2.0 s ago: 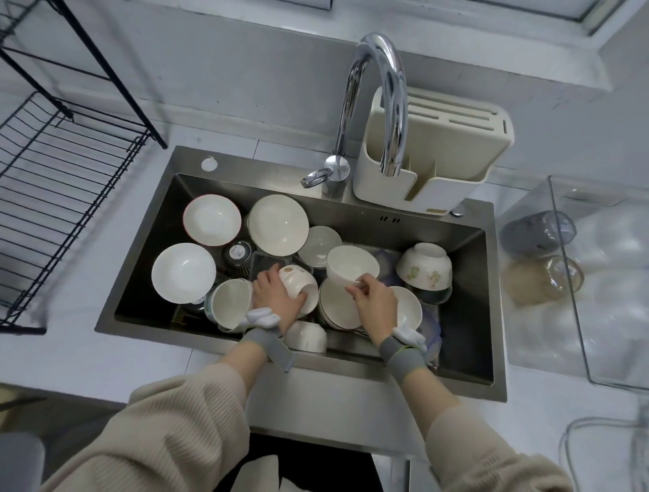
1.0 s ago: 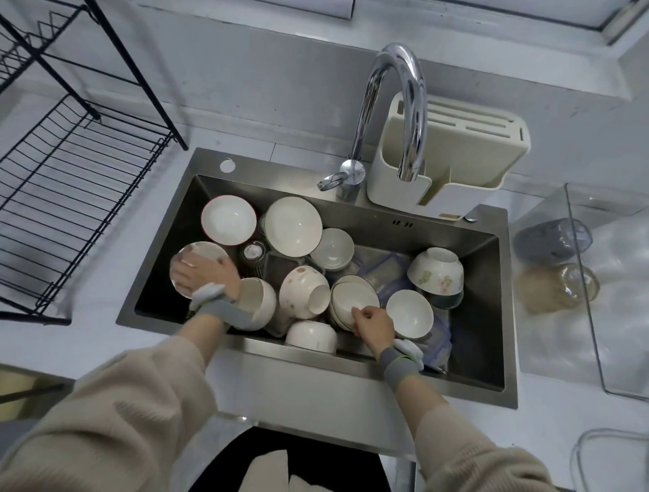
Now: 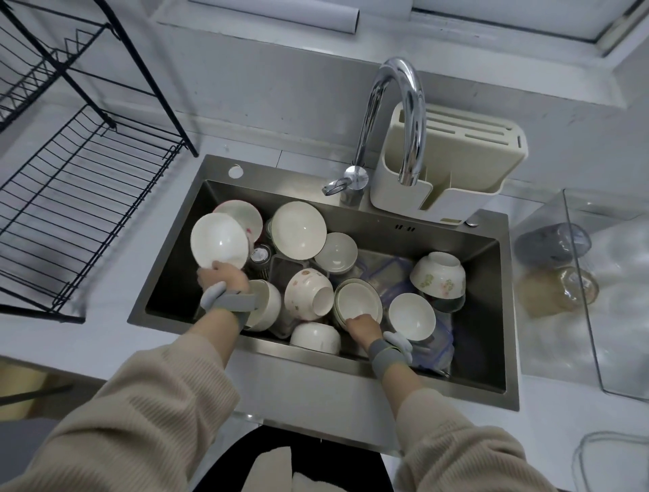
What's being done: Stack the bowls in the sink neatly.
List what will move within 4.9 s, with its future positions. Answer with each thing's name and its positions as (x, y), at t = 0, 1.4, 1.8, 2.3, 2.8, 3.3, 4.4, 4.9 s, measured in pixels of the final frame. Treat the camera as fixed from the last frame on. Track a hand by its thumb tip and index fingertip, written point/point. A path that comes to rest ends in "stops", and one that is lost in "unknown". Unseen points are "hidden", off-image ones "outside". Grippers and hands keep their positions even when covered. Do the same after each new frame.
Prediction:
small cream bowl: (358, 302) (392, 298) hidden hidden hidden hidden hidden hidden
large cream patterned bowl: (348, 308) (385, 309) (380, 300) (375, 279) (368, 279) (369, 281) (364, 279) (328, 255)
wide white bowl: (219, 240) (372, 286) (379, 282) (370, 266) (359, 269) (363, 268) (364, 272) (320, 250)
small white bowl: (412, 317) (412, 317) (412, 317) (412, 317) (412, 315) (425, 279) (366, 258) (310, 242)
left hand: (216, 268)/(208, 272) (348, 279)/(337, 278) (358, 283)/(340, 271) (360, 282)/(357, 269) (355, 273)/(356, 273) (348, 256)/(358, 265) (330, 250)/(363, 260) (275, 239)/(308, 240)
right hand: (350, 322)/(353, 328) (392, 312)/(396, 315) (388, 306)/(388, 305) (395, 287)/(392, 283) (414, 338)/(414, 335) (433, 301)/(425, 306) (390, 260)/(397, 240) (345, 266)/(340, 270)

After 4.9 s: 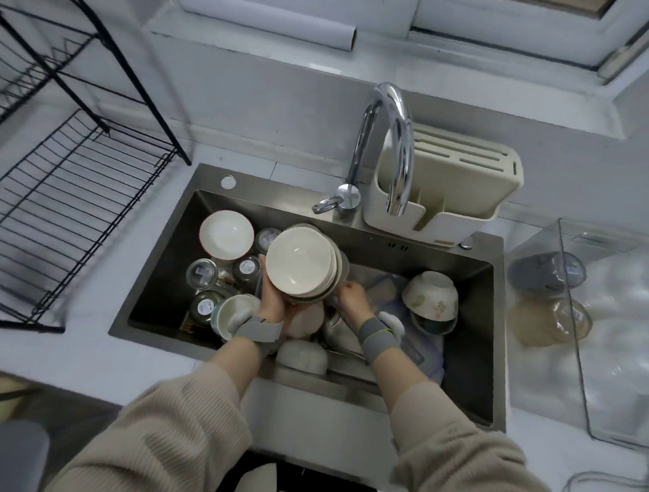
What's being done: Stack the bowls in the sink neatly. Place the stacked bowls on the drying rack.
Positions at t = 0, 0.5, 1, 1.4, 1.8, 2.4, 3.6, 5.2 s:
large cream patterned bowl: (316, 274) (254, 279) (239, 284) (240, 279) (220, 269) (192, 275) (154, 252) hidden
wide white bowl: (308, 268) (247, 274) (232, 279) (232, 273) (212, 264) (184, 269) (145, 242) hidden
small white bowl: (299, 260) (229, 263) (214, 274) (216, 270) (194, 262) (161, 268) (111, 224) hidden
large cream dark-rimmed bowl: (304, 251) (301, 250) (368, 274) (372, 328) (361, 320) (343, 324) hidden hidden
left hand: (263, 255)/(298, 256) (201, 262)/(236, 262) (182, 276)/(219, 268) (183, 271)/(223, 265) (160, 265)/(205, 255) (122, 276)/(174, 261) (59, 240)/(118, 224) unknown
right hand: (335, 284)/(329, 289) (301, 277)/(314, 276) (373, 305)/(377, 304) (395, 347)/(398, 346) (378, 339)/(383, 338) (363, 329)/(383, 333) (141, 213)/(134, 189) unknown

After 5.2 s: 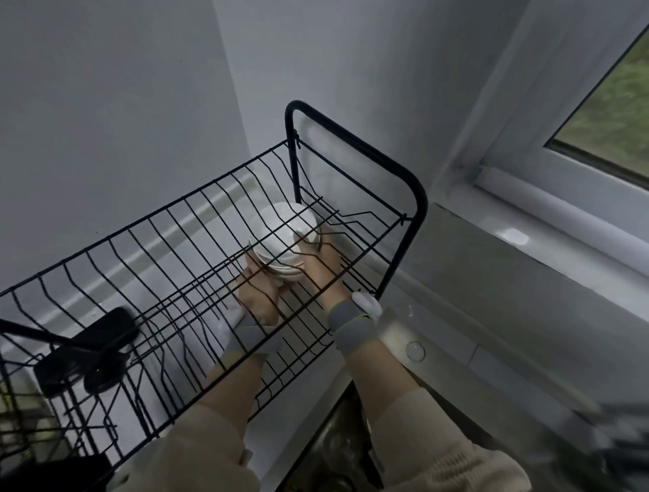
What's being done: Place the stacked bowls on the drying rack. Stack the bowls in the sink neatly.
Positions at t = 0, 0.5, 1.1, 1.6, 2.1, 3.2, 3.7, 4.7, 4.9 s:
small cream ribbed bowl: outside outside outside outside outside (349, 491) outside (401, 465) (409, 435)
green-patterned bowl: outside outside outside outside hidden outside outside (397, 474) (393, 412)

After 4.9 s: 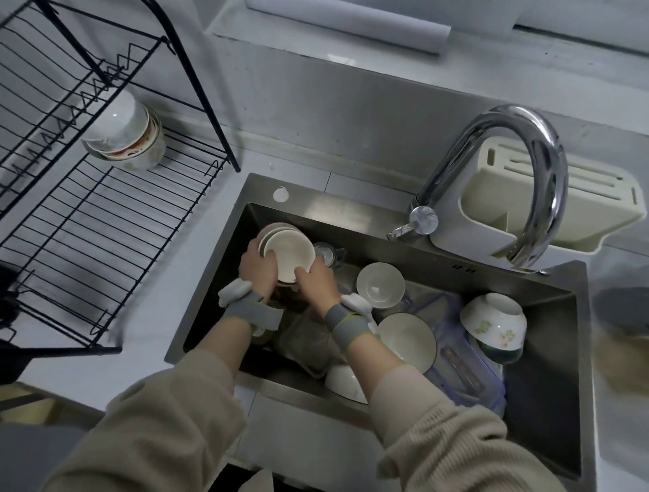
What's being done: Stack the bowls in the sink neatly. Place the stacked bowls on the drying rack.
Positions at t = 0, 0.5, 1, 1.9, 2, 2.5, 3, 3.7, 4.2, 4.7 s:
large cream dark-rimmed bowl: (407, 344) (407, 344) (407, 344) (406, 342) (408, 335) (413, 332) (404, 328) (394, 315) (378, 304) (348, 302)
white red-rimmed bowl: (272, 235) (276, 246) (280, 256) (367, 294) (375, 300) (415, 318) (412, 320) (392, 309) (373, 300) (344, 300)
small cream ribbed bowl: (289, 255) (285, 246) (279, 246) (361, 292) (368, 297) (408, 311) (407, 314) (381, 302) (358, 294) (332, 296)
green-patterned bowl: (279, 249) (276, 241) (280, 253) (361, 293) (368, 297) (406, 313) (404, 314) (384, 303) (364, 294) (338, 294)
left hand: (266, 250)/(260, 241) (263, 241)/(257, 223) (258, 249)/(256, 243) (340, 297)/(338, 275) (347, 300)/(345, 278) (388, 314)/(386, 294) (382, 305)/(382, 289) (366, 299)/(369, 279) (341, 289)/(343, 264) (321, 297)/(310, 271)
right hand: (299, 270)/(312, 262) (296, 258)/(309, 250) (305, 234)/(312, 242) (440, 349)/(436, 343) (441, 347)/(439, 343) (448, 324)/(442, 334) (431, 326)/(423, 335) (410, 319)/(401, 326) (393, 320)/(383, 317) (347, 290)/(357, 292)

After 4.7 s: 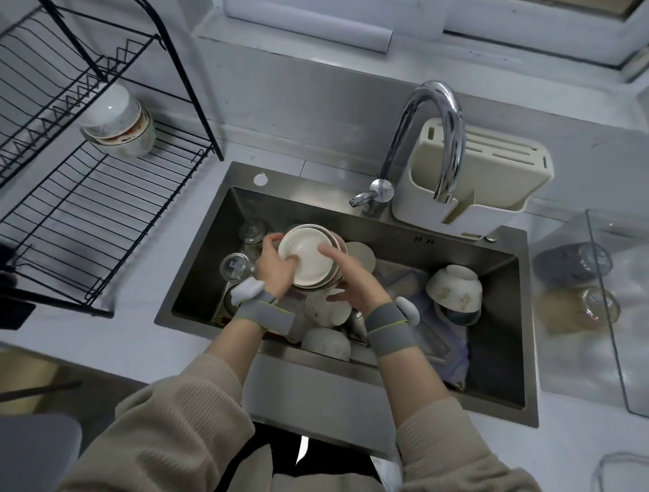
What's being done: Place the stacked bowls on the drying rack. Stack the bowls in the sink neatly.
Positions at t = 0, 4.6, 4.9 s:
large cream dark-rimmed bowl: (320, 265) (89, 183) (89, 183)
white red-rimmed bowl: (315, 260) (78, 173) (78, 173)
small cream ribbed bowl: (305, 256) (64, 163) (64, 163)
green-patterned bowl: (311, 258) (59, 165) (59, 165)
left hand: (296, 258)/(286, 237) (63, 187)/(61, 193) (159, 201)/(167, 202)
right hand: (317, 246)/(328, 256) (117, 162)/(125, 176) (192, 185)/(192, 189)

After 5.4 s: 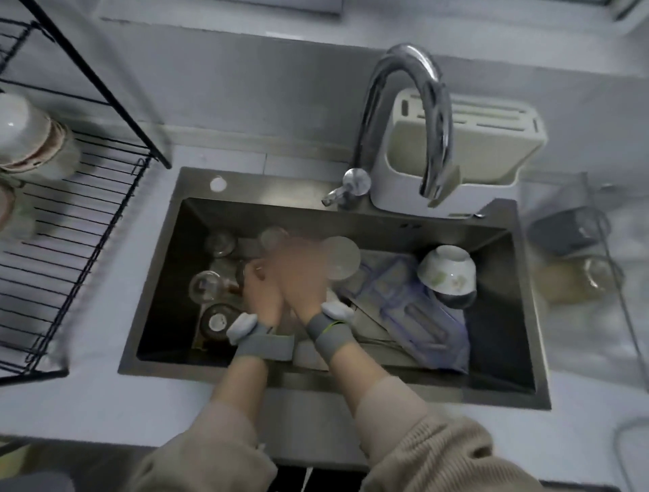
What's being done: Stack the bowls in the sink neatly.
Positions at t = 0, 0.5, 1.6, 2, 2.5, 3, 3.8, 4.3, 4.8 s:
pink-spotted bowl: (314, 305) (327, 309) (381, 327) (387, 326) (386, 325) (373, 317) (412, 302) (408, 304) (404, 308)
white floral bowl: (447, 271) (447, 271) (447, 271) (448, 271) (450, 262) (412, 281) (409, 308) (396, 304) (398, 299)
left hand: (270, 265)/(269, 261) (322, 303)/(309, 297) (349, 329)/(344, 323) (353, 316)/(349, 306) (352, 317)/(350, 306) (340, 317)/(332, 312) (376, 293)/(371, 296) (377, 295)/(367, 297) (384, 308)/(366, 300)
right hand: (293, 255)/(287, 248) (329, 297)/(335, 303) (398, 309)/(389, 311) (459, 268)/(446, 278) (457, 266)/(457, 265) (434, 319)/(426, 315) (439, 322)/(428, 319) (425, 312)/(430, 311) (427, 316)/(435, 309)

